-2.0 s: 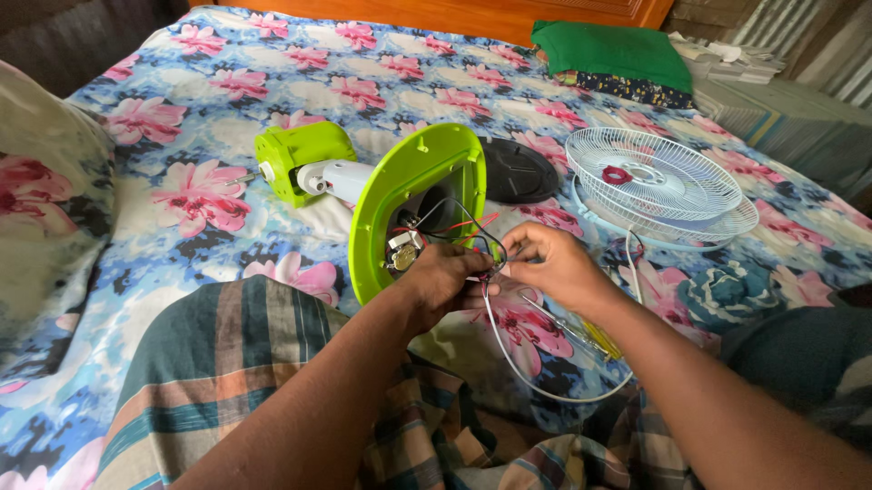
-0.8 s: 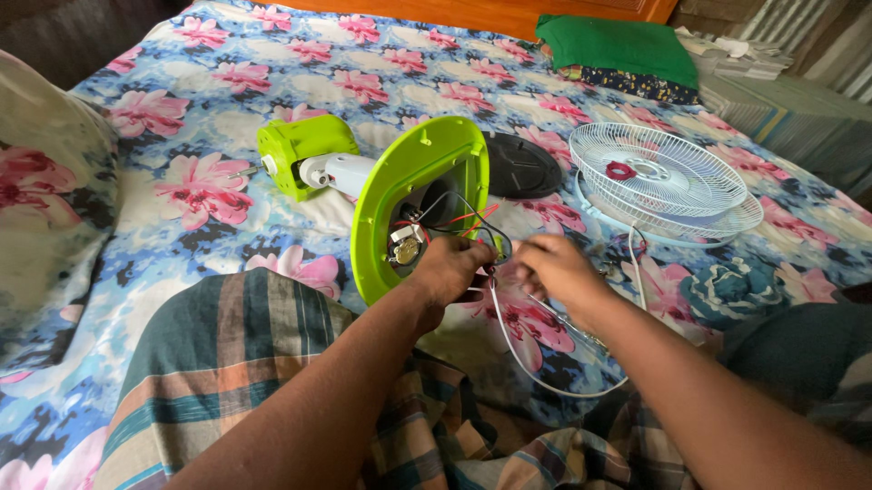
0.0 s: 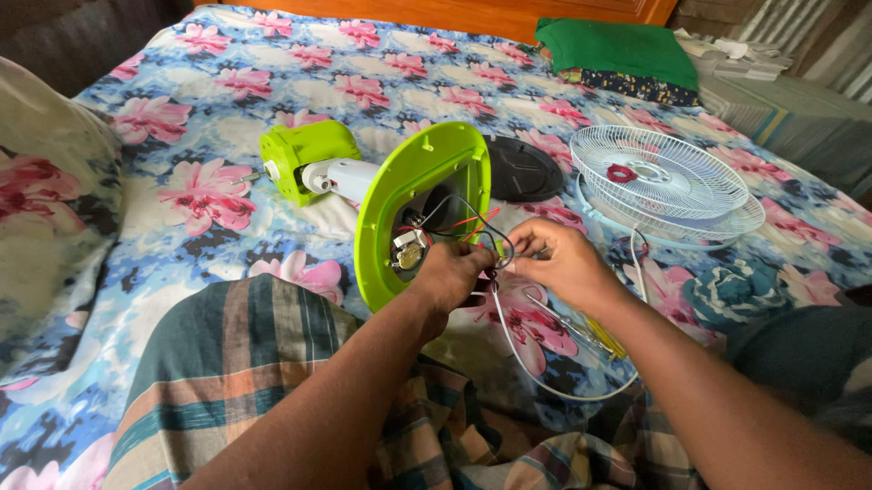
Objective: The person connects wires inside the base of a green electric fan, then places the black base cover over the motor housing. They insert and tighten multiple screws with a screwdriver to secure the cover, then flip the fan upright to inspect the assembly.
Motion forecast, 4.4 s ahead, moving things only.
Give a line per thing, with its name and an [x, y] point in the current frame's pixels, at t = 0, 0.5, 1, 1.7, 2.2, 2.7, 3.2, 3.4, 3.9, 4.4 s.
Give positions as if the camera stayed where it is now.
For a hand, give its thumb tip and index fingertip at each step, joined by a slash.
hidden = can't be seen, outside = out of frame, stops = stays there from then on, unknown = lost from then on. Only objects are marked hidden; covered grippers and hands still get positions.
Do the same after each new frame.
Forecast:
white power cord: [559, 393] [553, 393] [548, 392] [549, 406] [539, 407] [526, 409] [534, 416] [561, 406] [616, 313] [592, 280]
left hand: [493, 253]/[494, 266] [495, 258]/[492, 272] [496, 262]/[495, 274] [502, 275]/[492, 292] [486, 284]/[467, 311] [481, 292]/[465, 317] [468, 323]/[462, 331] [459, 284]/[468, 282] [512, 321]/[501, 317] [510, 308]/[500, 296]
right hand: [512, 268]/[511, 249] [506, 250]/[512, 272] [511, 220]/[513, 213] [497, 233]/[492, 231] [470, 203]/[474, 197] [431, 218]/[431, 213] [472, 222]/[453, 209] [506, 276]/[497, 278] [527, 235]/[511, 230] [506, 198]/[499, 190]

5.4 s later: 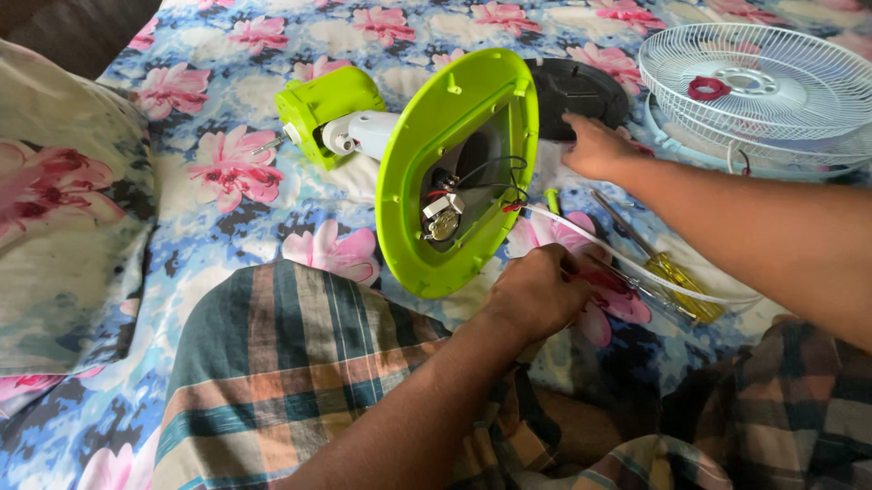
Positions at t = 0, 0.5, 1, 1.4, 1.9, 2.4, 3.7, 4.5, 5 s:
green electric fan body: [429, 161] [429, 161] [429, 161] [429, 161] [429, 161] [429, 161] [429, 161] [429, 161] [417, 110]
black round base cover: [578, 97] [614, 80] [766, 73] [722, 32] [605, 206] [637, 232] [559, 213] [559, 198] [513, 187]
white power cord: [654, 278] [654, 278] [654, 278] [654, 278] [686, 297] [733, 261] [797, 250] [740, 264] [760, 300]
left hand: [583, 291]/[570, 271] [598, 283]/[568, 275] [666, 144]/[676, 182] [617, 24]/outside [544, 169]/[505, 68] [603, 234]/[564, 152] [476, 240]/[456, 208] [509, 169]/[463, 114] [490, 164]/[450, 106]
right hand: [565, 152]/[569, 112] [653, 66]/[656, 69] outside [767, 231]/[750, 244] [605, 255]/[598, 237] [649, 153]/[648, 141] [694, 133]/[669, 110] [629, 157]/[616, 142] [544, 166]/[551, 111]

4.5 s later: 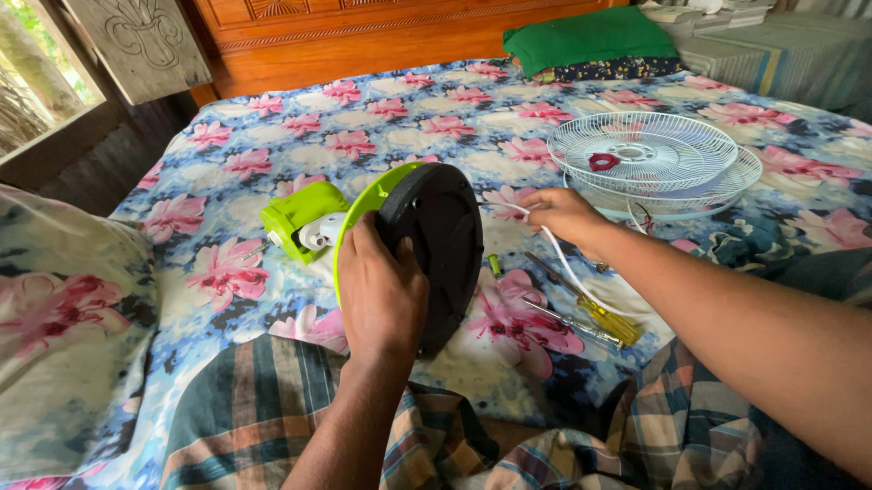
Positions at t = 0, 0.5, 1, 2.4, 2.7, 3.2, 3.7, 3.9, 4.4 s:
green electric fan body: [357, 215] [341, 216] [328, 240] [240, 343] [228, 352] [224, 357] [289, 358] [313, 359] [310, 364]
black round base cover: [436, 256] [426, 254] [411, 258] [333, 169] [330, 172] [328, 178] [319, 188] [324, 184] [332, 187]
white power cord: [578, 283] [553, 298] [509, 323] stops
left hand: [404, 242]/[368, 212] [389, 241]/[357, 208] [400, 307]/[343, 284] [180, 154]/[218, 171] [184, 161]/[215, 169] [198, 177]/[198, 157] [178, 162]/[203, 168] [183, 168]/[180, 155] [220, 186]/[161, 132]
right hand: [526, 220]/[517, 210] [460, 236]/[459, 196] [456, 232]/[461, 195] [413, 123]/[419, 110] [410, 127]/[415, 108] [408, 126]/[411, 61] [407, 140]/[412, 95] [417, 138]/[425, 94] [438, 141]/[446, 106]

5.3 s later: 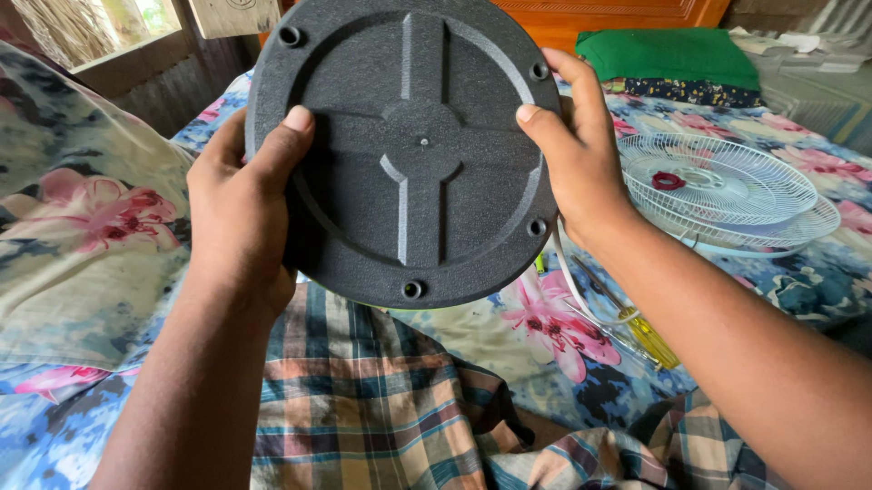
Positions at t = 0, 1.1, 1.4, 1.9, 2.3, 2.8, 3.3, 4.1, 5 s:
green electric fan body: [402, 309] [363, 308] [352, 308] [360, 311] [373, 317] [407, 321] hidden hidden [304, 120]
black round base cover: [413, 144] [433, 160] [420, 157] [421, 156] [422, 156] [425, 157] [426, 155] [424, 150] [452, 156]
left hand: [301, 116]/[304, 99] [331, 137]/[285, 41] [314, 123]/[285, 28] [306, 127]/[277, 47] [303, 125]/[277, 46] [252, 142]/[300, 125] [259, 135]/[307, 117] [291, 138]/[326, 146] [342, 108]/[354, 138]
right hand: [526, 117]/[541, 62] [532, 88]/[535, 49] [523, 91]/[530, 57] [527, 93]/[535, 57] [534, 89]/[539, 54] [532, 99]/[533, 57] [532, 100]/[533, 66] [525, 94]/[532, 56] [547, 101]/[528, 110]

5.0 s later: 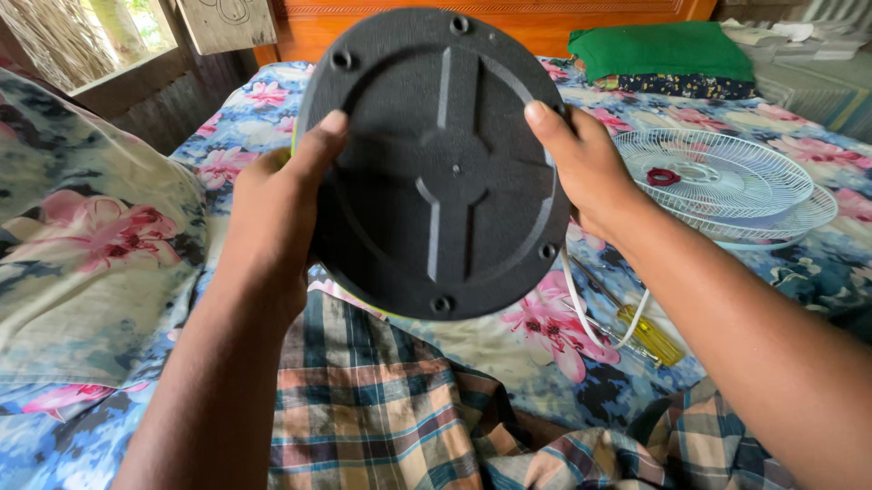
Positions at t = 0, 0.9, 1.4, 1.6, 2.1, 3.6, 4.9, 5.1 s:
green electric fan body: [297, 136] [389, 118] [424, 166] [422, 165] [424, 162] [388, 152] [427, 158] [426, 155]
black round base cover: [444, 166] [470, 206] [466, 251] [465, 249] [466, 250] [486, 172] [468, 241] [470, 242]
left hand: [333, 125]/[347, 152] [427, 185]/[374, 177] [432, 230]/[383, 225] [443, 220]/[388, 207] [439, 203]/[387, 203] [446, 213]/[408, 204] [446, 223]/[405, 200] [446, 222]/[402, 209]
right hand: [536, 109]/[518, 117] [535, 186]/[532, 131] [511, 238]/[531, 198] [508, 238]/[529, 201] [508, 234]/[522, 199] [554, 180]/[540, 185] [519, 236]/[517, 223] [519, 233]/[520, 220]

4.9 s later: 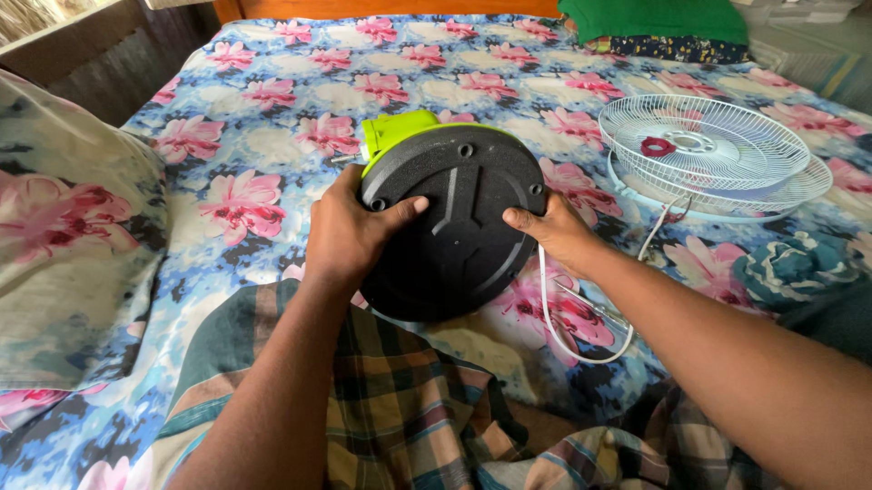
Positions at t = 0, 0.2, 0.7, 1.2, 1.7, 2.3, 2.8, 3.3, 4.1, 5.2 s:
green electric fan body: [405, 132] [403, 129] [401, 143] [390, 142] [401, 143] [357, 154] [344, 168] [347, 164] [346, 159] [338, 142]
black round base cover: [452, 223] [454, 225] [455, 236] [456, 237] [457, 240] [450, 251] [440, 258] [440, 257] [443, 253] [438, 238]
small metal screw: hidden hidden hidden hidden hidden [477, 172] [473, 170] [476, 174] [477, 172] [463, 148]
left hand: [426, 206]/[381, 181] [427, 205]/[379, 191] [435, 211]/[382, 193] [439, 215]/[387, 164] [469, 191]/[401, 159] [465, 195]/[437, 164] [461, 202]/[433, 170] [458, 201]/[431, 165] [463, 196]/[438, 157] [456, 176]/[420, 153]
right hand: [506, 216]/[504, 202] [507, 214]/[507, 198] [657, 227]/[655, 223] [637, 262]/[648, 267] [653, 212]/[661, 209] [487, 178]/[483, 171] [477, 176]/[480, 168] [478, 181]/[485, 177] [478, 182]/[496, 188] [467, 159]/[474, 154]

